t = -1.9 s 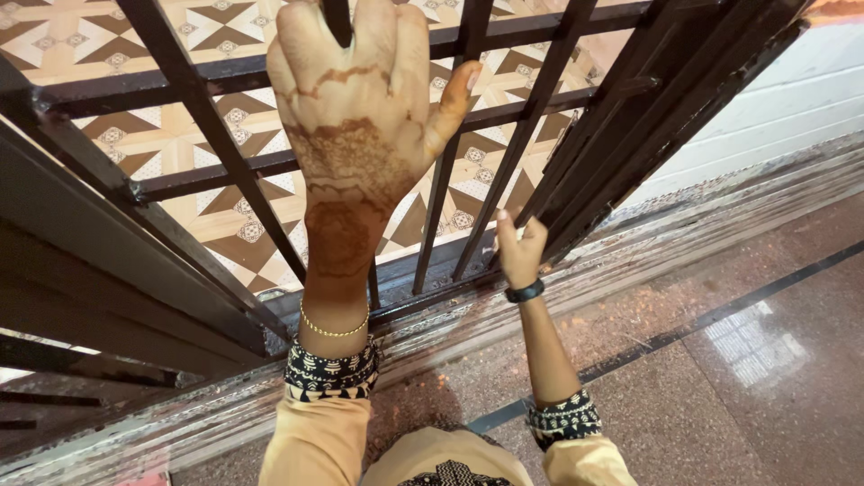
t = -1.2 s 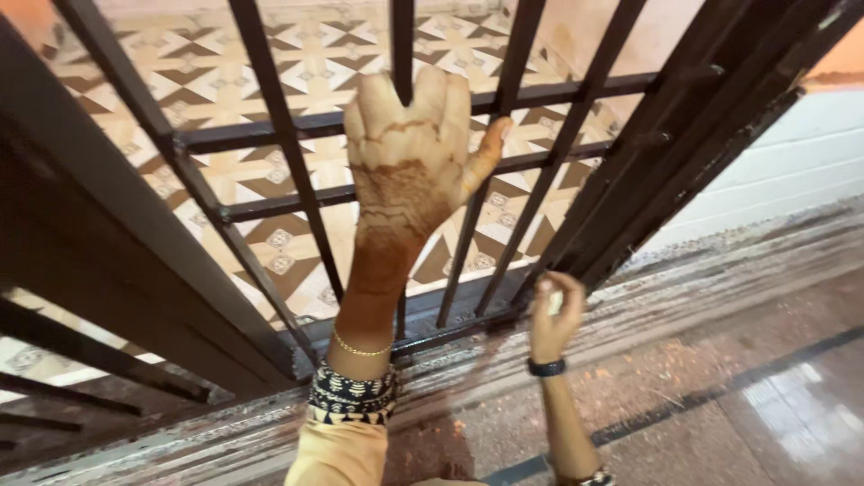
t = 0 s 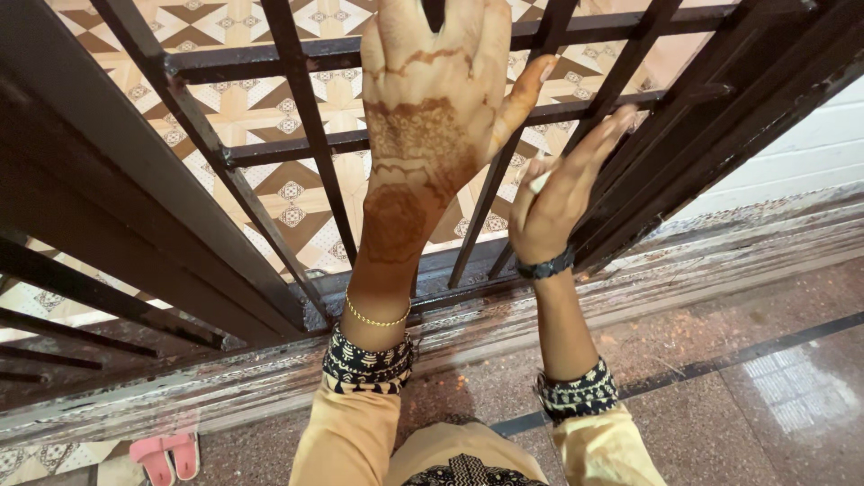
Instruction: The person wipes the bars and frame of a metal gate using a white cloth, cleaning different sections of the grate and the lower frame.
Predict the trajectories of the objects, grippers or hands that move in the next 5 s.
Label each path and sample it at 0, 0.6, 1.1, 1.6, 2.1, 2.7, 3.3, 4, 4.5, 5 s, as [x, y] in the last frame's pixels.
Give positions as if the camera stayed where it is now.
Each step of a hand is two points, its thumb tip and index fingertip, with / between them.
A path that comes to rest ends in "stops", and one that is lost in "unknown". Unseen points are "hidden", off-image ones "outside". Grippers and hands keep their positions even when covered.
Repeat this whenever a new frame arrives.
white cloth: [540, 181] [539, 192] [517, 232] [533, 232] [498, 279] [563, 307] [620, 266] [508, 161] [642, 137] [653, 2]
left hand: [547, 45]/outside [540, 59]/[465, 47] [535, 52]/[463, 35] [565, 51]/[496, 10] [560, 53]/outside unknown
right hand: [543, 153]/[611, 125] [546, 165]/[615, 135] [509, 217]/[568, 187] [508, 209]/[507, 223] [481, 268]/[499, 250] [549, 297]/[559, 283] [610, 278]/[627, 254] [504, 156]/[518, 137] [635, 137]/[722, 68] outside

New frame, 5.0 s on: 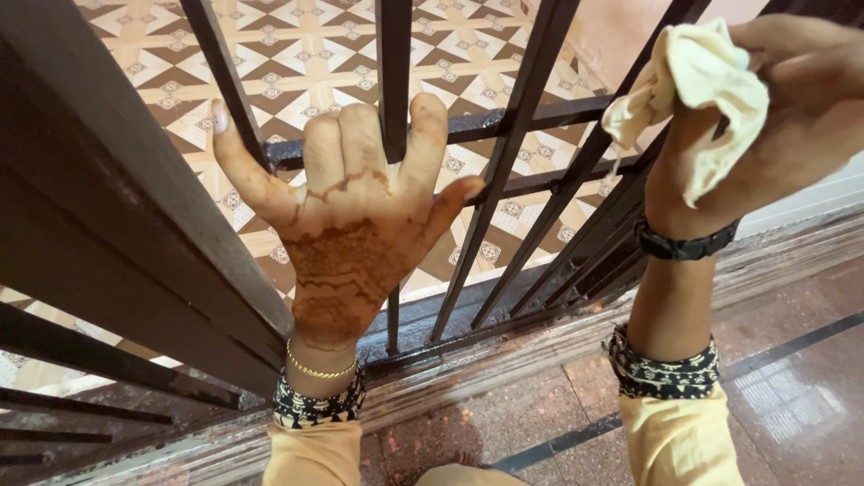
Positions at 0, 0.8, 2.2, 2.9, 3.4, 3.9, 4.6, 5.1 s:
white cloth: [695, 92] [621, 140] [539, 178] [536, 242] [549, 255] [542, 268] [544, 248] [526, 285]
left hand: [468, 180]/[404, 109] [467, 171]/[399, 110] [384, 157]/[380, 147] [387, 204]/[376, 168] [379, 215]/[378, 163] [373, 218]/[365, 167] [374, 213]/[364, 154] [382, 197]/[364, 156]
right hand: [688, 67]/[736, 55] [612, 147]/[624, 144] [530, 191]/[548, 188] [518, 243]/[538, 242] [532, 263]/[550, 248] [519, 275]/[531, 259] [520, 256]/[533, 243] [507, 283]/[512, 269]

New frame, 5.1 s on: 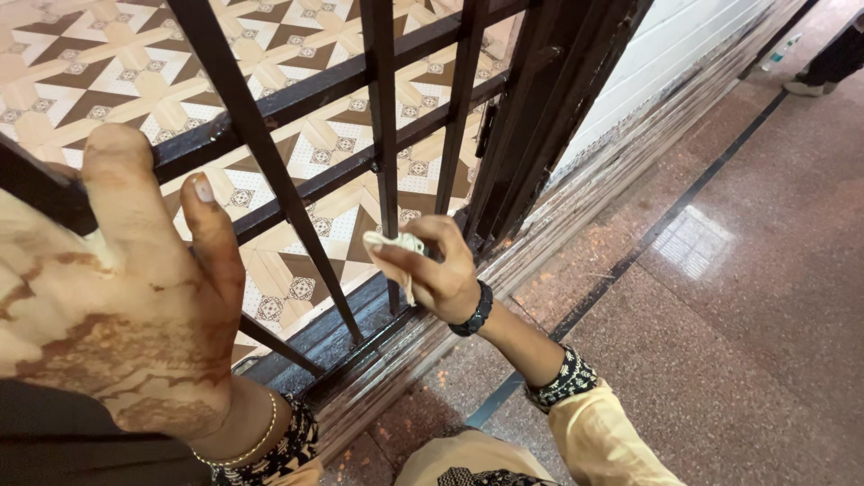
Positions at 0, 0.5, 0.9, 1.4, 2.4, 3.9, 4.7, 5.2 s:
white cloth: [396, 254] [397, 267] [402, 230] [398, 289] [400, 302] [396, 326] [394, 215] [395, 289]
left hand: [162, 235]/[110, 199] [149, 229]/[114, 189] [173, 201]/[130, 174] [138, 202]/[128, 160] [137, 201]/[138, 158] [134, 251]/[45, 190] [124, 264]/[80, 219] [134, 261]/[79, 218]
right hand: [378, 260]/[376, 245] [382, 269]/[379, 254] [390, 235]/[387, 223] [395, 288]/[387, 280] [394, 307]/[388, 297] [388, 331]/[381, 319] [355, 243]/[368, 236] [379, 298]/[378, 289]

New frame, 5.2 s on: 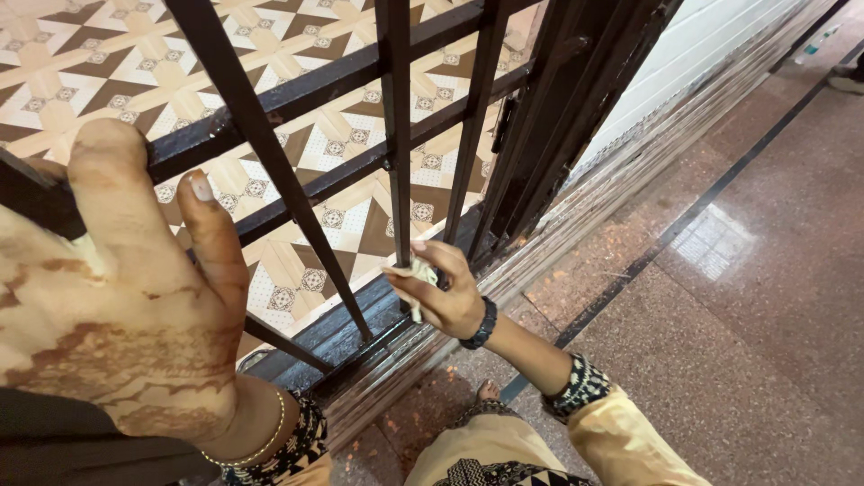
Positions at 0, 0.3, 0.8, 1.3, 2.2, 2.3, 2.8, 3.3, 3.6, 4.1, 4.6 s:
white cloth: [414, 281] [432, 284] [421, 302] [445, 310] [427, 272] [410, 285] [418, 271] [405, 284] [397, 292] [405, 283] [432, 266]
left hand: [165, 242]/[113, 195] [170, 222]/[115, 174] [161, 195]/[128, 143] [158, 206]/[132, 160] [166, 252]/[87, 188] [156, 252]/[94, 196] [127, 256]/[95, 209] [125, 252]/[94, 217] [114, 257]/[87, 215] [105, 255]/[72, 208] [103, 257]/[82, 220]
right hand: [398, 289]/[398, 280] [439, 301]/[432, 286] [427, 309]/[413, 296] [454, 317]/[455, 295] [419, 327]/[435, 299] [405, 344]/[419, 319] [402, 330]/[421, 309] [432, 307]/[454, 281] [396, 354]/[403, 313] [398, 339]/[413, 315] [413, 321]/[435, 299]

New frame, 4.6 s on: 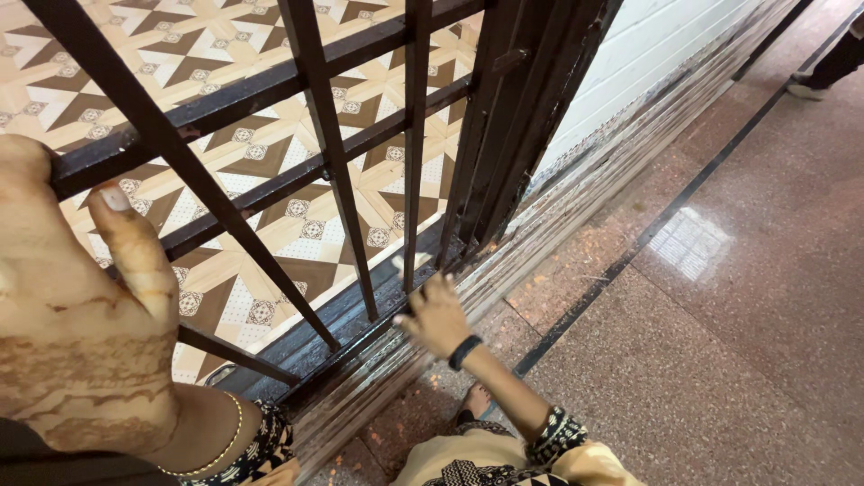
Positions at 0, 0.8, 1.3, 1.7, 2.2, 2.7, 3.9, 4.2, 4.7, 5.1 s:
white cloth: [410, 265] [362, 298] [407, 259] [402, 270] [368, 303] [331, 320] [287, 363] [356, 336] [323, 348] [365, 306]
left hand: [74, 240]/[54, 206] [88, 236]/[56, 203] [112, 230]/[71, 191] [99, 226]/[38, 186] [110, 222]/[57, 175] [144, 232]/[95, 190] [183, 236]/[151, 199] [92, 321]/[54, 273] [84, 235]/[22, 189] [84, 243]/[28, 214]
right hand: [393, 319]/[415, 297] [363, 358]/[370, 323] [393, 313]/[413, 296] [392, 328]/[406, 297] [373, 363]/[384, 321] [333, 381]/[351, 345] [303, 434]/[308, 387] [342, 386]/[342, 338] [332, 415]/[332, 361] [364, 349]/[390, 321]

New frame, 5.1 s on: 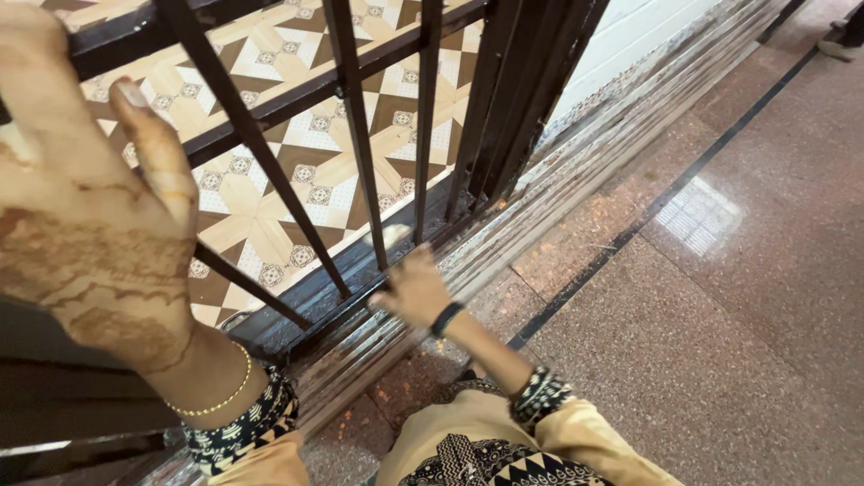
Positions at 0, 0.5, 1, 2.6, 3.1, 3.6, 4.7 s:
white cloth: [373, 260] [416, 220] [371, 260] [304, 287] [365, 245] [362, 246] [203, 219]
left hand: [109, 156]/[57, 120] [121, 159]/[74, 108] [169, 156]/[93, 98] unknown
right hand: [372, 300]/[396, 277] [398, 277]/[416, 246] [373, 314]/[386, 280] [295, 349]/[322, 317] [342, 285]/[358, 266] [355, 290]/[382, 278] [186, 132]/[197, 23]

